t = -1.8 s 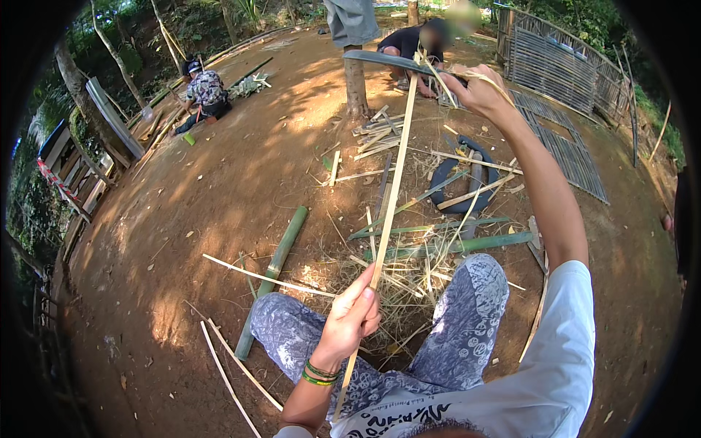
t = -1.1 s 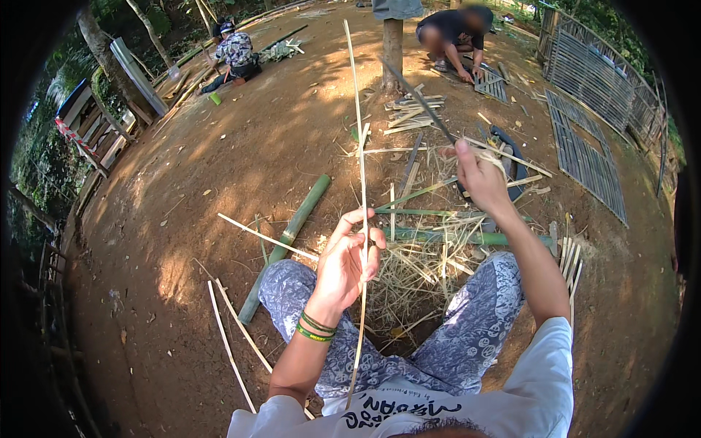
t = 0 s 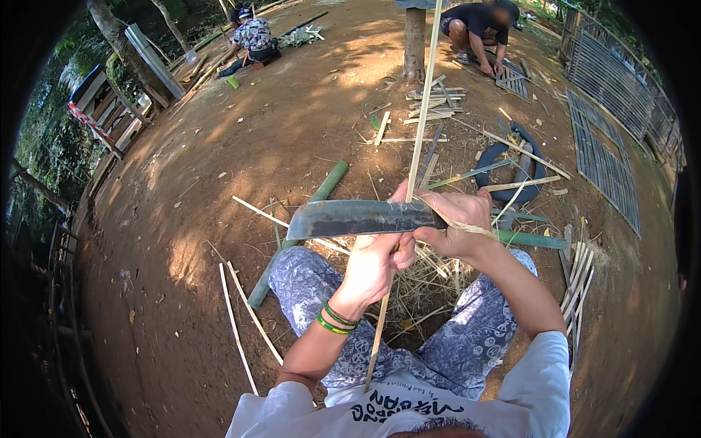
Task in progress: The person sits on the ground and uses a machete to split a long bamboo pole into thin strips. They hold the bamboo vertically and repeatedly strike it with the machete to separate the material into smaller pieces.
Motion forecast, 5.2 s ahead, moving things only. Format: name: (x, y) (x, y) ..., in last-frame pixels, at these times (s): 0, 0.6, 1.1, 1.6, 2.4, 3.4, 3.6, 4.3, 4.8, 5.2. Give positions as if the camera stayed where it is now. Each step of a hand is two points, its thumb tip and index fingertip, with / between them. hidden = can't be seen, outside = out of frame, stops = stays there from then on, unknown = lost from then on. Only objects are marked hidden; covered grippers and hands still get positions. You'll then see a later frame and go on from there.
machete with dark steel blade: (378, 217) (380, 214) (393, 176) (381, 197) (377, 184) (376, 195) (395, 190) (445, 277) (439, 264) (433, 263)
long thin pale bamboo strip: (411, 188) (404, 182) (410, 200) (412, 176) (406, 169) (400, 175) (428, 179) (453, 275) (453, 281) (442, 289)
left hand: (405, 222)/(403, 187) (391, 220)/(402, 222) (394, 225)/(403, 196) (398, 218)/(411, 211) (392, 232)/(397, 202) (382, 228)/(392, 213) (413, 210)/(427, 199) (446, 287)/(447, 305) (444, 294)/(446, 304) (436, 301)/(437, 312)
right hand: (408, 239)/(422, 194) (409, 230)/(423, 184) (432, 200)/(443, 177) (415, 223)/(441, 193) (413, 218)/(439, 183) (416, 216)/(440, 190) (437, 215)/(463, 196) (462, 301)/(481, 273) (458, 289)/(483, 254) (453, 290)/(474, 257)

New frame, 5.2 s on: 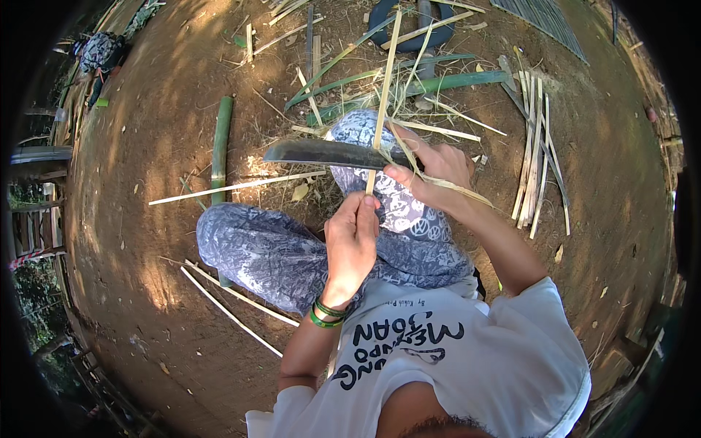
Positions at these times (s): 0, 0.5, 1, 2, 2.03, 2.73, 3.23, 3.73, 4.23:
machete with dark steel blade: (345, 154) (344, 171) (354, 147) (461, 35) (456, 42) (429, 50) (332, 172) (335, 159) (338, 172)
long thin pale bamboo strip: (370, 181) (360, 206) (351, 237) (323, 221) (325, 211) (372, 184) (356, 154) (360, 174) (361, 160)
left hand: (369, 199)/(378, 209) (358, 230)/(364, 240) (338, 302)/(347, 306) (319, 278)/(333, 282) (319, 270)/(334, 274) (349, 239)/(361, 257) (355, 180)/(368, 194) (363, 181)/(374, 170) (363, 177)/(374, 200)
right hand: (385, 176)/(395, 124) (380, 189)/(390, 134) (389, 173)/(404, 123) (482, 58)/(453, 70) (475, 63)/(446, 76) (409, 101)/(399, 105) (382, 192)/(385, 144) (383, 181)/(386, 138) (380, 189)/(385, 137)

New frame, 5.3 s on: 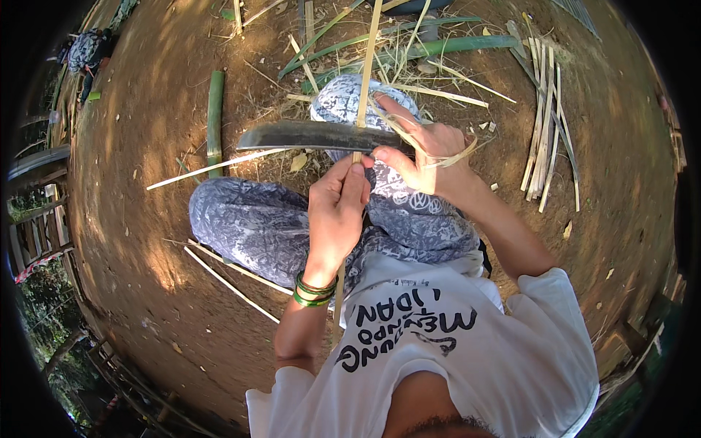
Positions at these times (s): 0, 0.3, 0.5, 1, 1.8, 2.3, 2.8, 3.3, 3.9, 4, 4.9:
machete with dark steel blade: (331, 137) (329, 150) (327, 138) (331, 141) (337, 134) (338, 137) (338, 135) (339, 145) (343, 155) (342, 158) (354, 153)
long thin pale bamboo strip: (357, 155) (351, 168) (349, 177) (360, 160) (371, 152) (367, 161) (362, 176) (356, 193) (351, 198) (352, 200) (374, 173)
left hand: (357, 168)/(373, 177) (354, 183)/(366, 182) (351, 204)/(364, 201) (363, 168)/(375, 165) (373, 149)/(386, 168) (369, 169)/(379, 178) (359, 201)/(370, 207) (354, 230)/(362, 231) (344, 260)/(353, 259) (342, 263)/(352, 263) (374, 184)/(382, 186)
right hand: (374, 165)/(381, 99) (374, 167)/(383, 100) (376, 160)/(386, 99) (383, 164)/(397, 98) (385, 157)/(400, 91) (382, 163)/(399, 96) (382, 163)/(403, 96) (382, 170)/(404, 99) (385, 176)/(409, 101) (385, 178)/(410, 102) (400, 174)/(416, 111)

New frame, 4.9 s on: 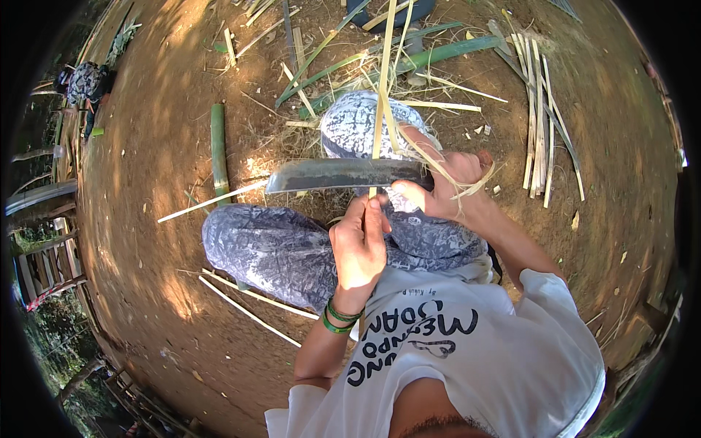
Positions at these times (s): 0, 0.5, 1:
machete with dark steel blade: (353, 173) (346, 140) (347, 159)
long thin pale bamboo strip: (373, 191) (373, 196) (373, 211)
left hand: (375, 201)/(383, 202) (371, 241)/(377, 240) (369, 265)/(375, 260)
right hand: (398, 188)/(406, 126) (392, 160)/(406, 107) (390, 179)/(405, 118)

